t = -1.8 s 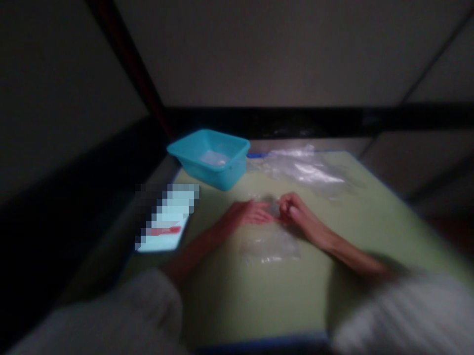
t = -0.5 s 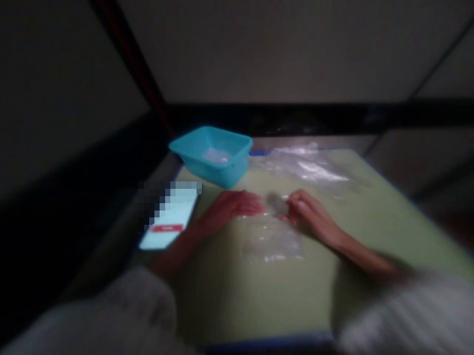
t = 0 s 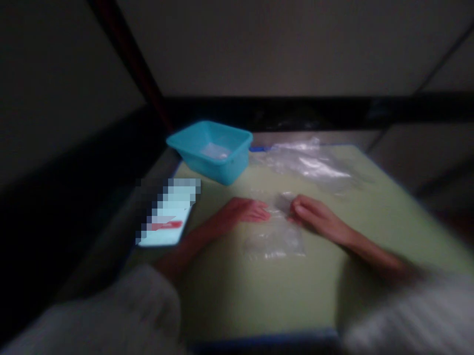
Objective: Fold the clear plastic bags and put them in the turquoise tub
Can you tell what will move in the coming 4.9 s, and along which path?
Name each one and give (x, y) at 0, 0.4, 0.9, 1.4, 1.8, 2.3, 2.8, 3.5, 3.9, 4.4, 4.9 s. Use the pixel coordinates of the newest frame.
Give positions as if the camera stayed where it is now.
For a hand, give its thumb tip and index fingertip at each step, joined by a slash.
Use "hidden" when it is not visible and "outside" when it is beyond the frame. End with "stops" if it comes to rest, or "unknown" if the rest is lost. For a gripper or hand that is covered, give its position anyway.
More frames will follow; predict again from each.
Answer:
clear plastic bag: (274, 226) (273, 226) (271, 226) (271, 225) (271, 225) (270, 219) (273, 208) (272, 206) (271, 203) stops
left hand: (260, 201)/(268, 210) (260, 201)/(267, 209) (262, 201)/(268, 210) (262, 201)/(267, 209) (263, 202)/(269, 210) (264, 202)/(268, 210) (248, 198)/(249, 206) (245, 212)/(246, 202) (245, 215)/(247, 203) (243, 217)/(246, 201) (242, 211)/(245, 202)
right hand: (294, 208)/(299, 219) (308, 256)/(312, 263) (305, 259)/(315, 269) (304, 254)/(305, 259) (305, 245)/(304, 249) (303, 238)/(298, 239) (299, 216)/(306, 221) (293, 202)/(300, 194) (293, 198)/(299, 192) (279, 219)/(279, 193) (275, 226)/(278, 195)

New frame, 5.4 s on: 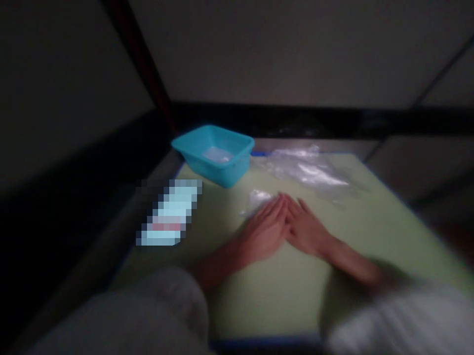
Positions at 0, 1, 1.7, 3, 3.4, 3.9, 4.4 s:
left hand: (287, 225)/(288, 203) (280, 224)/(265, 198) (266, 224)/(258, 196) (271, 250)/(288, 226) (271, 255)/(288, 229) unknown
right hand: (278, 228)/(276, 202) (273, 228)/(277, 201) (280, 220)/(280, 197) (300, 241)/(291, 249) (301, 240)/(293, 251) stops

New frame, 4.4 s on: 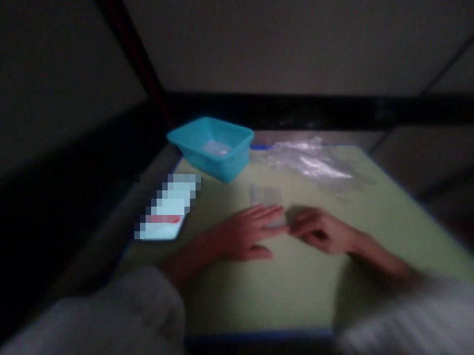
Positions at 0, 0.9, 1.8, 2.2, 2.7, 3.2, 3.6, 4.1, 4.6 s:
left hand: (273, 260)/(290, 230) (264, 220)/(269, 196) (263, 225)/(263, 197) (259, 223)/(255, 191) (259, 233)/(265, 231) (263, 243)/(265, 232) (261, 229)/(265, 229) (263, 228)/(268, 227) (259, 209)/(258, 211)
right hand: (303, 236)/(296, 247) (278, 230)/(273, 198) (274, 238)/(267, 200) (275, 243)/(267, 205) (287, 235)/(289, 240) (284, 231)/(287, 237) (285, 231)/(278, 228) (286, 229)/(281, 229) (284, 205)/(287, 189)

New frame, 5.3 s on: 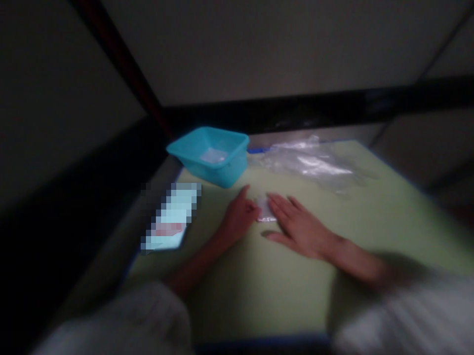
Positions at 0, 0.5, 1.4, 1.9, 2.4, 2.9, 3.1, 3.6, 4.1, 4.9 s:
clear plastic bag: (269, 208) (270, 210) (271, 212) (274, 213) (273, 211) (272, 210) (273, 209) (277, 206) (278, 213) (280, 209)
left hand: (259, 212)/(250, 186) (255, 208)/(252, 189) (273, 228)/(273, 205) (277, 233)/(273, 205) (275, 232)/(270, 204) (270, 230)/(271, 208) (269, 230)/(271, 208) (267, 213)/(265, 220) (269, 216)/(272, 217) (271, 218)/(272, 199)
right hand: (265, 239)/(266, 204) (267, 240)/(267, 204) (267, 241)/(266, 201) (275, 240)/(271, 201) (279, 239)/(273, 202) (284, 219)/(275, 219) (284, 219)/(279, 222) (285, 210)/(290, 200) (283, 213)/(275, 210) (283, 210)/(276, 195)

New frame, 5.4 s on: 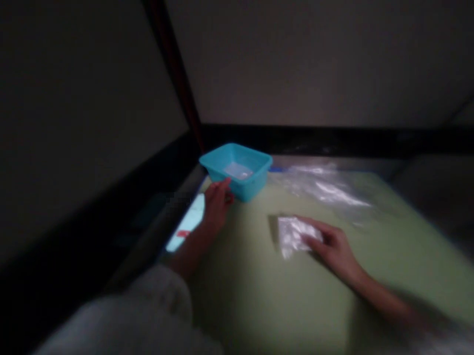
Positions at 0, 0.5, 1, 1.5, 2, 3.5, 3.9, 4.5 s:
clear plastic bag: (298, 236) (300, 243) (314, 214) (279, 206) (275, 211) (274, 214) stops
turquoise plastic tub: (237, 171) (239, 173) (271, 192) (277, 201) (279, 204) (282, 205) stops
left hand: (232, 180)/(227, 185) (227, 180)/(223, 181) (240, 201)/(242, 197) (244, 209)/(250, 202) (246, 211)/(252, 205) stops
right hand: (301, 236)/(297, 219) (300, 242)/(296, 226) (315, 205)/(305, 194) (288, 193)/(274, 169) (282, 198)/(266, 167) (295, 220)/(257, 209) (283, 215)/(265, 200) (285, 209)/(277, 210)

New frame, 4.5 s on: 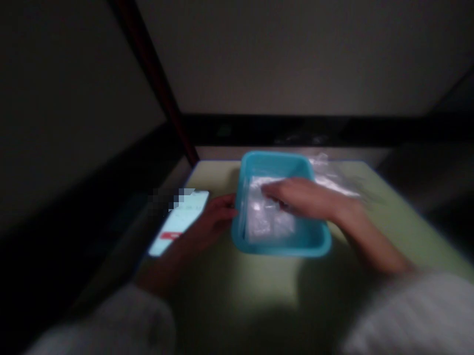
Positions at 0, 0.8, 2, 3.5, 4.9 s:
clear plastic bag: (271, 212) (270, 211) (230, 166) stops
turquoise plastic tub: (279, 204) (280, 204) (228, 167) stops
clear plastic bag: hidden hidden (324, 184) (299, 220) (290, 276)
left hand: (241, 214)/(247, 206) (242, 214)/(247, 207) (216, 174)/(212, 173) (266, 224)/(265, 223) (298, 292)/(310, 255)
right hand: (281, 205)/(272, 207) (285, 225)/(273, 214) (328, 206)/(323, 204) (298, 265)/(285, 229) (309, 235)/(295, 212)

